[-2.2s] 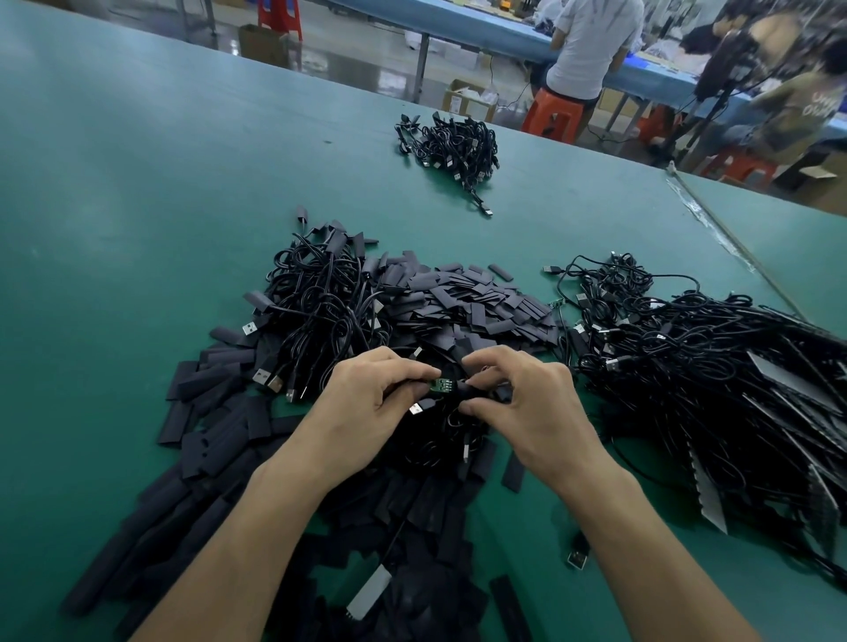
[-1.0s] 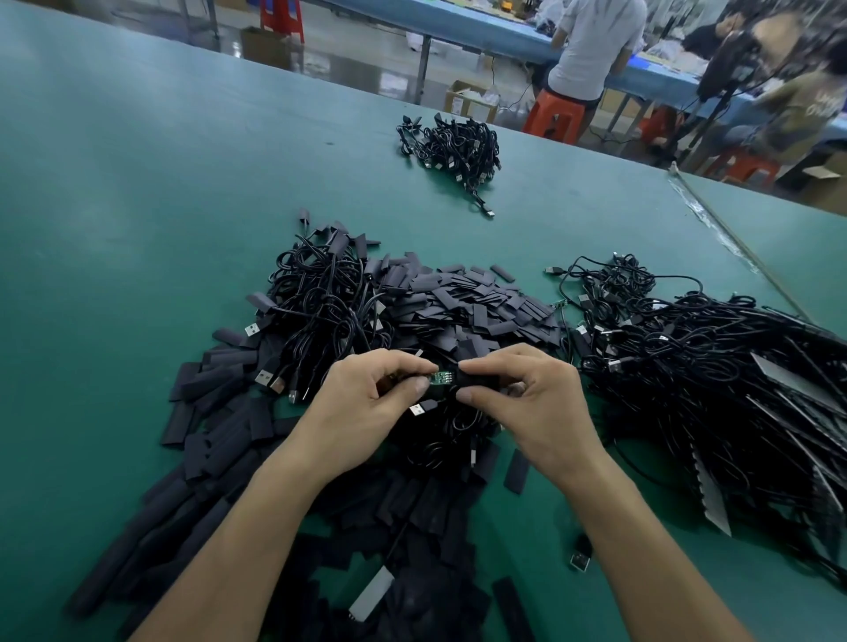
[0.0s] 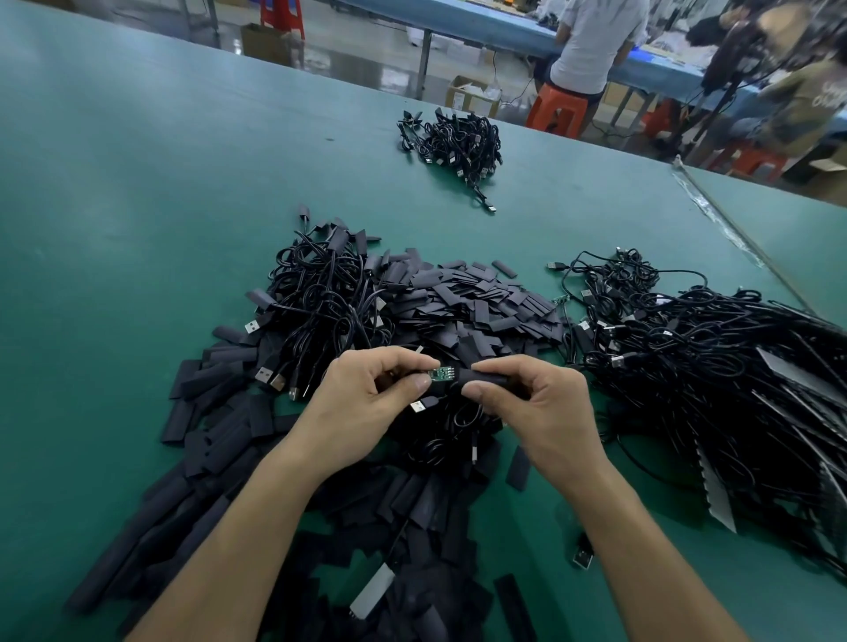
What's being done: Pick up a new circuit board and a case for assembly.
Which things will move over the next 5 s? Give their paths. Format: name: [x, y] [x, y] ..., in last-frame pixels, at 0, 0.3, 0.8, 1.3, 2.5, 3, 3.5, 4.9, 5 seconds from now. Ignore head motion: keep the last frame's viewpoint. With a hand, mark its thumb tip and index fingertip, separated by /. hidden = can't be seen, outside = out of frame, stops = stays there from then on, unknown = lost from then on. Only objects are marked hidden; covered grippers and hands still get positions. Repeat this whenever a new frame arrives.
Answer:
green circuit board with black USB cable: [441, 375] [448, 371] [449, 375] [448, 382] [451, 378] [448, 383] [450, 389] [441, 405] [442, 404]
flat black sleeve case: [482, 379] [483, 374] [490, 374] [489, 380] [477, 382] [472, 385] [460, 384] [462, 407] [464, 407]
left hand: [424, 379]/[441, 365] [428, 373]/[444, 361] [431, 378]/[450, 368] [432, 386]/[450, 378] [435, 374]/[441, 374] [436, 372]/[441, 376] [447, 390]/[449, 384] [439, 413]/[438, 398] [440, 412]/[438, 397]
right hand: [464, 389]/[472, 364] [477, 378]/[474, 369] [471, 386]/[474, 356] [466, 395]/[469, 367] [479, 369]/[461, 383] [473, 365]/[455, 390] [456, 383]/[450, 378] [453, 411]/[457, 396] [449, 409]/[453, 396]

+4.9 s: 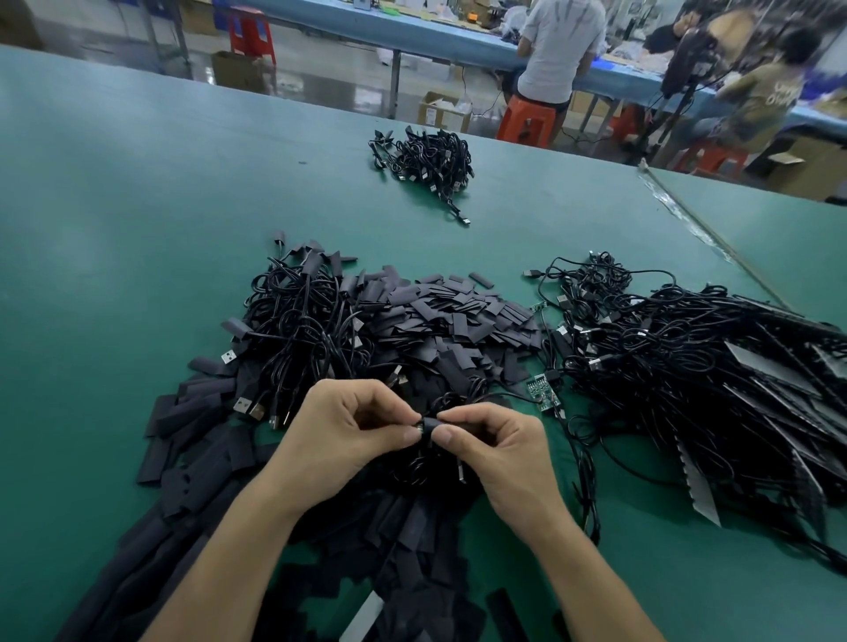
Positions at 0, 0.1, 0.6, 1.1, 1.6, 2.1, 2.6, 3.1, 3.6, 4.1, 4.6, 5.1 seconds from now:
green circuit board with black USB cable: [422, 425] [423, 424] [414, 423] [409, 429] [405, 430] [419, 419] [416, 418] [415, 425] [418, 428] [415, 431] [416, 439] [414, 445]
flat black sleeve case: [442, 426] [444, 426] [443, 428] [442, 435] [440, 442] [455, 430] [448, 431] [450, 433] [453, 436] [446, 439] [444, 445] [438, 449]
left hand: [420, 434]/[418, 418] [421, 432]/[418, 418] [411, 433]/[403, 409] [401, 433]/[399, 415] [399, 435]/[398, 415] [417, 426]/[416, 407] [410, 426]/[417, 410] [407, 428]/[410, 410] [404, 422]/[406, 405] [411, 432]/[415, 426] [410, 443]/[416, 431] [409, 447]/[414, 437]
right hand: [434, 430]/[437, 415] [430, 428]/[433, 416] [421, 432]/[429, 419] [412, 441]/[424, 417] [405, 447]/[413, 421] [427, 429]/[433, 402] [416, 438]/[429, 403] [418, 441]/[430, 409] [428, 442]/[433, 414] [414, 448]/[424, 414] [420, 445]/[427, 418] [414, 455]/[417, 424]

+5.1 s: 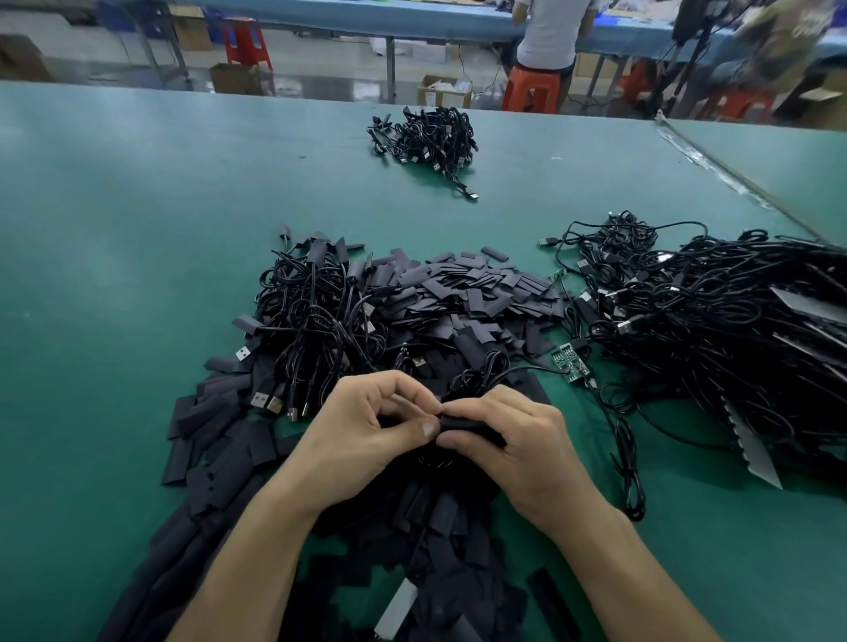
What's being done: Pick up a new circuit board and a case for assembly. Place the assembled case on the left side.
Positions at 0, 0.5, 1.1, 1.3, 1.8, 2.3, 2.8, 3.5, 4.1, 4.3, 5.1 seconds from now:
green circuit board with black USB cable: [438, 422] [440, 401] [326, 250] [312, 253] hidden hidden hidden hidden hidden hidden hidden
flat black sleeve case: [464, 425] [455, 394] [325, 236] [312, 244] hidden hidden hidden hidden hidden hidden hidden
green circuit board with black USB cable: [565, 364] [565, 364] [565, 364] [569, 364] [562, 350] [519, 342] [507, 360] [454, 342] [421, 330] [412, 326] [407, 316]
green circuit board with black USB cable: [576, 360] [576, 360] [576, 360] [580, 362] [573, 348] [534, 343] [516, 357] [539, 371] hidden hidden hidden
left hand: [434, 425]/[438, 414] [439, 408]/[422, 405] [340, 265]/[317, 266] [307, 256]/[286, 254] [465, 329]/[458, 336] [524, 353]/[522, 346] [506, 343]/[518, 355] [397, 249]/[414, 255] [408, 337]/[419, 325] [396, 338]/[409, 318] [388, 334]/[401, 314]
right hand: [440, 433]/[440, 401] [470, 414]/[476, 376] [520, 374]/[517, 368] [569, 379]/[587, 352] [564, 364]/[570, 351] [524, 352]/[514, 362] [512, 357]/[482, 357] [550, 371]/[558, 324] [460, 343]/[468, 324] [480, 347]/[473, 337] [501, 329]/[516, 310]

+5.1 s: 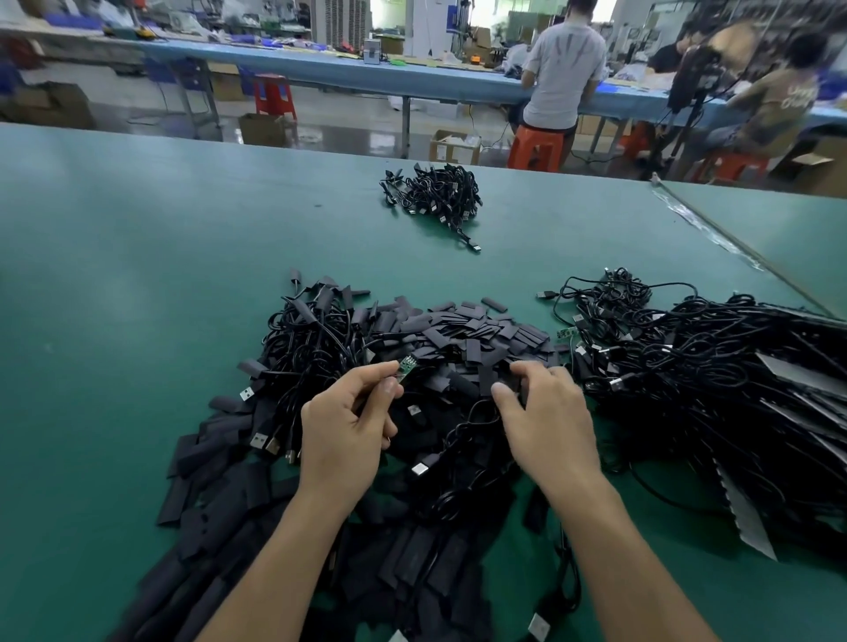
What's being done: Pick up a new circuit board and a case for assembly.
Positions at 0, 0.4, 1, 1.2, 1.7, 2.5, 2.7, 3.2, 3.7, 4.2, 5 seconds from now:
green circuit board with black USB cable: [405, 367] [402, 367] [407, 368] [410, 371] [433, 397] [438, 402] [440, 398] [441, 422] [440, 426] [444, 433] [439, 433]
flat black sleeve case: hidden [480, 380] [500, 386] [502, 382] [457, 418] [470, 411] [486, 410] [483, 428] [482, 433] [484, 436] [474, 435]
left hand: [387, 383]/[400, 365] [386, 384]/[397, 368] [388, 386]/[401, 370] [392, 387]/[405, 368] [441, 411]/[440, 419] [429, 418]/[423, 408] [436, 416]/[436, 395] [417, 411]/[440, 414] [419, 414]/[439, 415] [426, 419]/[444, 421] [431, 414]/[435, 420]
right hand: [496, 381]/[511, 363] [472, 386]/[478, 374] [480, 387]/[487, 388] [496, 382]/[493, 377] [460, 411]/[460, 385] [450, 431]/[459, 399] [472, 434]/[475, 403] [467, 443]/[469, 421] [462, 448]/[467, 421] [462, 450]/[468, 420] [456, 446]/[456, 422]

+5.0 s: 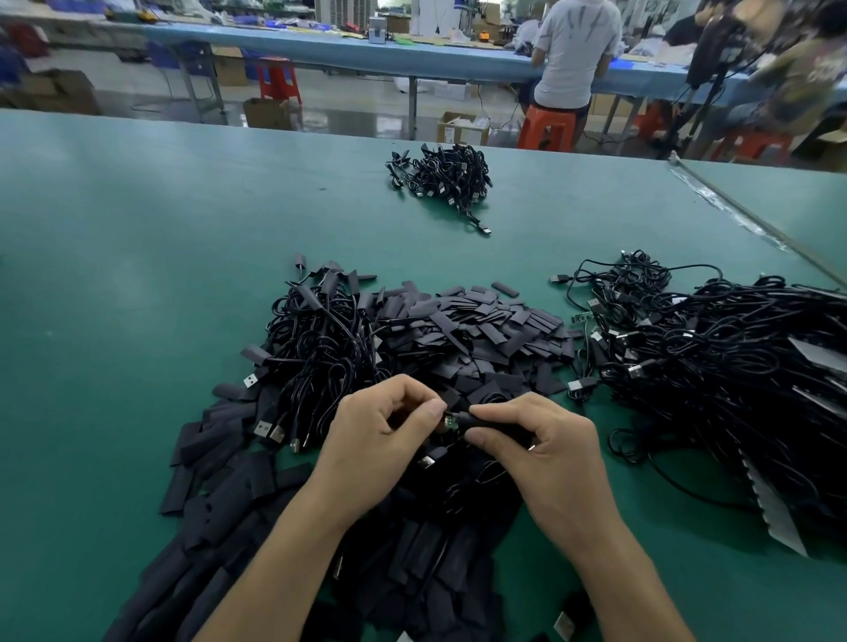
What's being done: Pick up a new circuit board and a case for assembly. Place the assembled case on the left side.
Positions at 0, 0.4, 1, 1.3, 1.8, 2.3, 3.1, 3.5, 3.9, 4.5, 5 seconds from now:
green circuit board with black USB cable: [450, 422] [446, 420] [444, 424] [445, 416] [446, 417] [448, 419] [448, 422] [445, 403] [442, 405] [332, 287] hidden
flat black sleeve case: [487, 424] [479, 423] [476, 427] [479, 420] [476, 423] [478, 426] [473, 429] [462, 401] [456, 402] [342, 279] hidden
green circuit board with black USB cable: hidden hidden hidden hidden hidden hidden [561, 420] [561, 420] [561, 420] [566, 428] [461, 368]
left hand: [441, 402]/[445, 408] [445, 405]/[446, 410] [438, 420]/[424, 418] [441, 409]/[444, 406] [443, 412]/[443, 400] [440, 410]/[441, 402] [446, 421]/[448, 411] [432, 406]/[429, 395] [435, 404]/[434, 394] [339, 294]/[338, 268] [480, 381]/[484, 419]
right hand: [467, 436]/[468, 410] [459, 435]/[463, 404] [459, 434]/[459, 410] [466, 425]/[469, 400] [459, 428]/[464, 403] [451, 436]/[462, 398] [450, 436]/[450, 415] [470, 412]/[481, 382] [462, 413]/[467, 379] [568, 440]/[568, 434] [474, 406]/[475, 368]

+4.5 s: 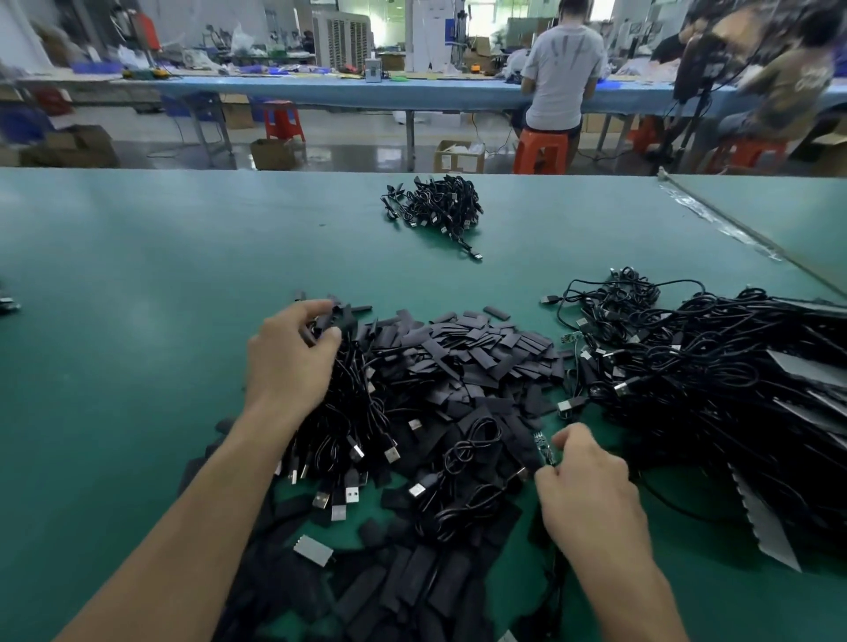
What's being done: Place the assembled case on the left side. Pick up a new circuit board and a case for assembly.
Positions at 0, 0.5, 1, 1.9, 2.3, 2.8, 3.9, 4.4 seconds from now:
green circuit board with black USB cable: [544, 449] [435, 397] [389, 360] [421, 400] [406, 394] [412, 399] stops
flat black sleeve case: hidden hidden hidden hidden hidden hidden [518, 412] [531, 426]
left hand: [331, 329]/[330, 304] [464, 406]/[467, 442] [396, 356]/[404, 390] [414, 412]/[433, 400] [399, 406]/[415, 392] [403, 410]/[421, 395] [407, 413]/[422, 399] [409, 415]/[423, 401]
right hand: [555, 459]/[554, 454] [459, 430]/[456, 394] [506, 429]/[513, 407] [514, 412]/[529, 397] [496, 420]/[512, 432] [508, 405]/[511, 430] [518, 423]/[504, 398] [508, 427]/[517, 399]

